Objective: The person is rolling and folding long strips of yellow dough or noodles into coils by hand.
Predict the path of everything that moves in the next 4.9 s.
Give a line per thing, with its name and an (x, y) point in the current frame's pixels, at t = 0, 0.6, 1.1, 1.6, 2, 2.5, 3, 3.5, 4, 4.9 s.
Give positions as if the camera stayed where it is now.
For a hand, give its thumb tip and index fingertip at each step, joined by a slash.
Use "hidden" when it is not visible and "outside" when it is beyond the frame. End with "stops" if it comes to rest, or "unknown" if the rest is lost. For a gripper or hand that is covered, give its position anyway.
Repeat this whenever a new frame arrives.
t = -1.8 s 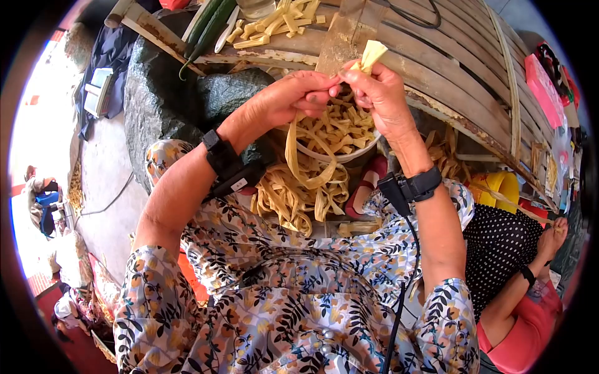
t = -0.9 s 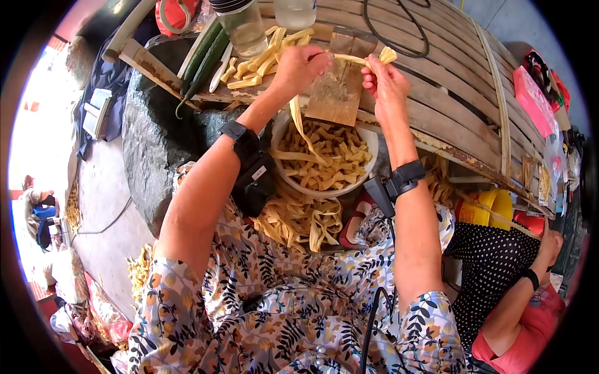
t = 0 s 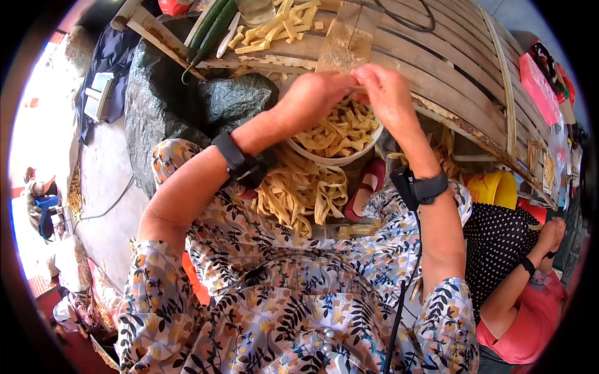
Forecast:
long yellow dough strip: (357, 87) (346, 104) (344, 98) (343, 79) (333, 83) (340, 84) (351, 80) (348, 79) (341, 85) (345, 14)
left hand: (343, 91)/(355, 82) (327, 82)/(336, 85) (350, 91)/(361, 109) (339, 68)/(343, 77) (336, 77)/(333, 74) (329, 84)/(334, 100) (337, 83)/(339, 99) (332, 85)/(334, 101) (327, 84)/(327, 101) (326, 14)/(329, 26)
right hand: (357, 69)/(353, 78) (347, 126)/(336, 129) (339, 102)/(330, 87) (343, 79)/(341, 79) (341, 86)/(341, 80) (412, 55)/(408, 52) (376, 59)/(372, 63) (362, 71)/(358, 69) (354, 77)/(348, 76) (387, 19)/(385, 19)

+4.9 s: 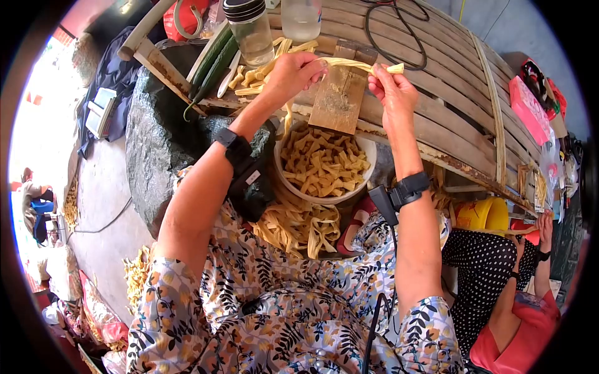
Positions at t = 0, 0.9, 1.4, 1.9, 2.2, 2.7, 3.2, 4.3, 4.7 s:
long yellow dough strip: (341, 63) (342, 63) (319, 91) (345, 136) (336, 140) (355, 137) (404, 144) (338, 130) (346, 118)
left hand: (323, 63)/(325, 75) (325, 66)/(323, 74) (317, 85)/(327, 101) (327, 136)/(329, 130) (335, 147)/(331, 139) (332, 131)/(339, 142) (367, 122)/(377, 128) (338, 129)/(333, 126) (336, 114)/(343, 126)
right hand: (379, 67)/(377, 67) (373, 67)/(371, 67) (353, 115)/(352, 108) (351, 109)/(347, 112) (351, 129)/(349, 134) (336, 153)/(326, 134) (362, 179)/(354, 130) (333, 131)/(332, 136) (364, 108)/(358, 107)

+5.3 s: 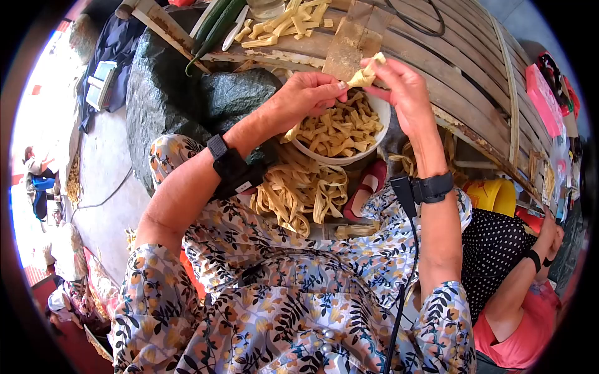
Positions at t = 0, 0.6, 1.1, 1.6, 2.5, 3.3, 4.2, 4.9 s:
long yellow dough strip: (358, 79) (353, 83) (354, 80) (342, 84) (359, 15) (342, 78) (357, 110) (368, 75)
left hand: (345, 84)/(345, 99) (336, 85)/(332, 102) (333, 81)/(330, 99) (329, 83)/(324, 100) (338, 13)/(340, 21) (350, 63)/(354, 86) (338, 90)/(335, 103) (351, 68)/(357, 73)
right hand: (373, 65)/(366, 63) (370, 71)/(372, 83) (383, 64)/(377, 79) (353, 82)/(348, 76) (393, 19)/(389, 23) (372, 60)/(367, 57) (368, 124)/(346, 134) (362, 78)/(371, 60)

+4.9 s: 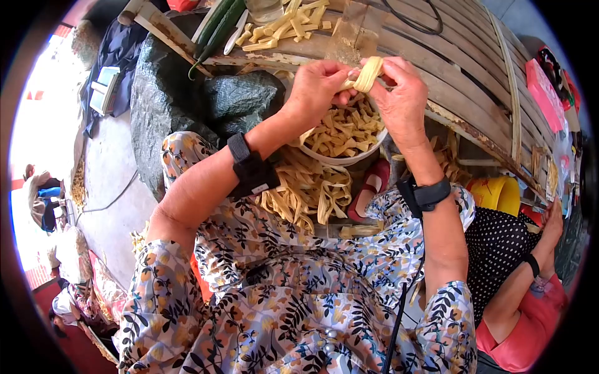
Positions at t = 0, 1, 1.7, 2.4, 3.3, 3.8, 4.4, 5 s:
long yellow dough strip: (367, 75) (356, 79) (351, 81) (348, 86) (353, 52) (353, 17) (283, 77) (346, 88)
left hand: (350, 69)/(357, 73) (340, 83)/(346, 95) (336, 83)/(344, 86) (330, 85)/(334, 90) (334, 56)/(334, 59) (332, 17)/(330, 22) (313, 31)/(316, 35) (337, 101)/(331, 97)
right hand: (361, 78)/(369, 60) (367, 83)/(354, 77) (377, 66)/(373, 61) (373, 74)/(366, 77) (392, 49)/(388, 47) (388, 20)/(384, 21) (362, 64)/(366, 64) (368, 86)/(366, 85)

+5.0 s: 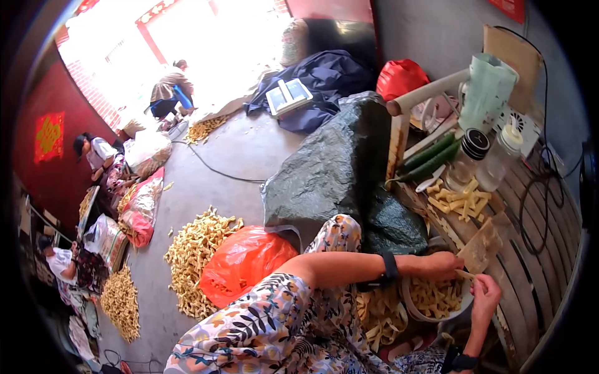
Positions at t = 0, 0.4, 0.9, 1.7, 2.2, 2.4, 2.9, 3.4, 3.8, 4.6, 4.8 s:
long yellow dough strip: (464, 274) (465, 279) (457, 290) (471, 289) (473, 281) (475, 278) (478, 280) (474, 281) (473, 276) (499, 229) (488, 226)
left hand: (453, 277)/(452, 273) (455, 280)/(457, 276) (452, 277)/(458, 278) (476, 294)/(471, 304) (479, 275)/(476, 275) (474, 285)/(471, 272) (469, 278)/(462, 287) (465, 279)/(459, 288) (465, 273)/(459, 281) (491, 224)/(487, 228) (484, 222)/(480, 225)
right hand: (476, 281)/(475, 279) (473, 280)/(469, 283) (467, 296)/(466, 296) (469, 297)/(474, 291) (471, 281)/(473, 278) (472, 279)/(473, 276) (494, 282)/(494, 276) (479, 283)/(477, 277) (482, 280)/(480, 277) (511, 240)/(510, 239) (503, 244)/(502, 244)

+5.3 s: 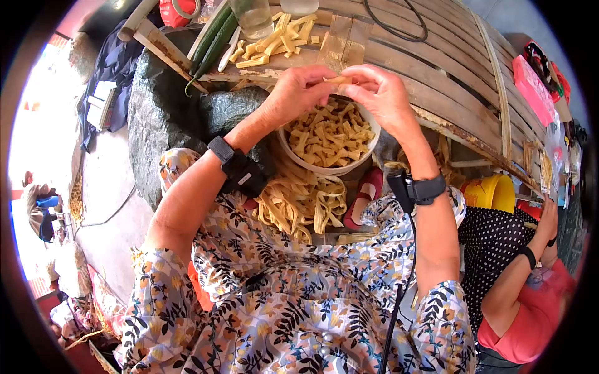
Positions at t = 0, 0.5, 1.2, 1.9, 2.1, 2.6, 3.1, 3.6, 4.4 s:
long yellow dough strip: (337, 81) (352, 95) (373, 84) (348, 99) (347, 104) (356, 94) (355, 96) (341, 97) (334, 32)
left hand: (334, 89)/(338, 89) (336, 96)/(339, 92) (342, 84)/(349, 91) (336, 89)/(343, 95) (345, 101)/(338, 102) (343, 98)/(347, 112) (335, 103)/(338, 119) (325, 100)/(326, 116) (320, 35)/(319, 46)
right hand: (347, 89)/(347, 82) (373, 73)/(368, 68) (365, 103)/(335, 93) (343, 102)/(346, 98) (343, 107)/(345, 107) (378, 82)/(376, 80) (341, 103)/(335, 100) (364, 82)/(355, 85) (376, 34)/(375, 33)

